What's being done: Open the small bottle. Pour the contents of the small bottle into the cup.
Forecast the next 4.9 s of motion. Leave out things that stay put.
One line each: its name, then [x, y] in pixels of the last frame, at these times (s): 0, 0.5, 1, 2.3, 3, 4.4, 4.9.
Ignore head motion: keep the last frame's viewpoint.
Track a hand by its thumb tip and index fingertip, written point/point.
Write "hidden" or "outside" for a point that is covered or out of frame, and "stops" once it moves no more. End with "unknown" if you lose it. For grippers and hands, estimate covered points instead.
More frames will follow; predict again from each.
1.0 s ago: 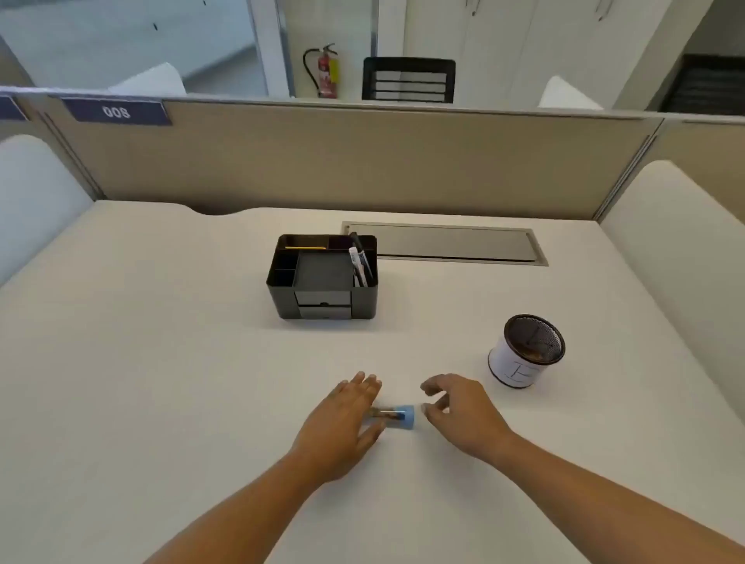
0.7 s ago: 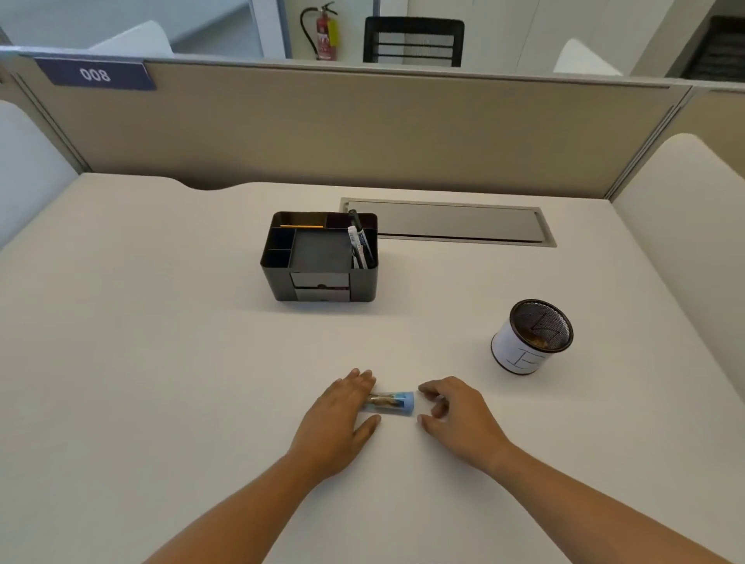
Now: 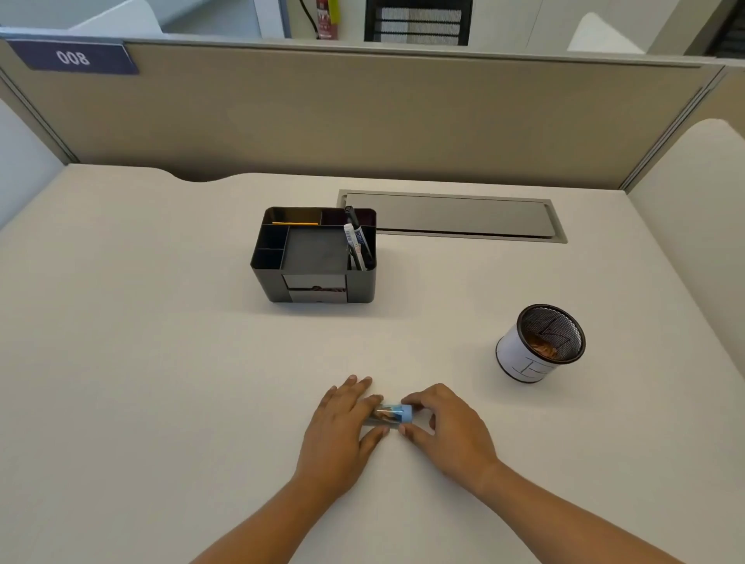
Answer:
small clear blue bottle: [384, 413] [406, 406] [431, 435] [436, 408] [503, 350] [544, 321] [534, 325]
blue bottle cap: [406, 413] [438, 395] [464, 413] [466, 387] [498, 438] [511, 432] [514, 409]
left hand: [387, 423]/[382, 394] [421, 415]/[417, 393] [465, 459]/[450, 428] [465, 406]/[440, 441] [493, 355]/[486, 369] [547, 325]/[548, 317] [540, 333]/[540, 309]
right hand: [398, 423]/[399, 400] [429, 408]/[429, 392] [438, 406]/[462, 429] [474, 373]/[456, 386] [500, 430]/[505, 446] [504, 427]/[508, 439] [512, 410]/[513, 403]

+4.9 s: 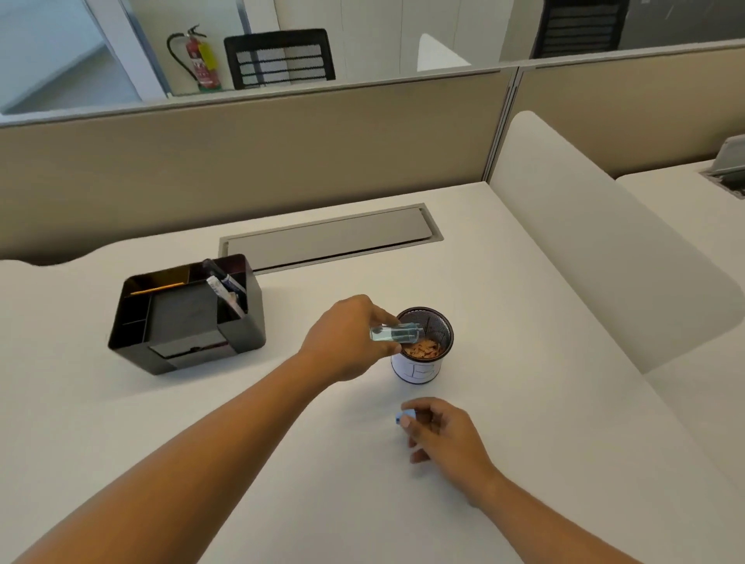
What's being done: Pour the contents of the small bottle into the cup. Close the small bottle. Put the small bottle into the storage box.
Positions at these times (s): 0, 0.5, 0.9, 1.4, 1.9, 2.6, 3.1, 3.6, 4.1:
small clear blue bottle: [395, 334] [322, 418] [278, 464] [262, 475] [264, 479] [263, 479] [263, 458] [172, 330] [185, 324]
blue bottle cap: [405, 416] [375, 406] [333, 450] [306, 458] [303, 465] [301, 463] [298, 444] [199, 322] [208, 318]
left hand: [401, 340]/[401, 316] [327, 429]/[325, 390] [285, 476]/[284, 434] [269, 488]/[272, 442] [263, 489]/[279, 453] [269, 488]/[275, 451] [266, 473]/[270, 434] [164, 334]/[163, 307] [175, 329]/[177, 304]
right hand: [400, 419]/[400, 412] [369, 431]/[368, 393] [337, 470]/[323, 438] [310, 474]/[290, 443] [309, 480]/[286, 451] [297, 475]/[281, 460] [298, 459]/[287, 427] [356, 500]/[333, 503] [355, 500]/[341, 506]

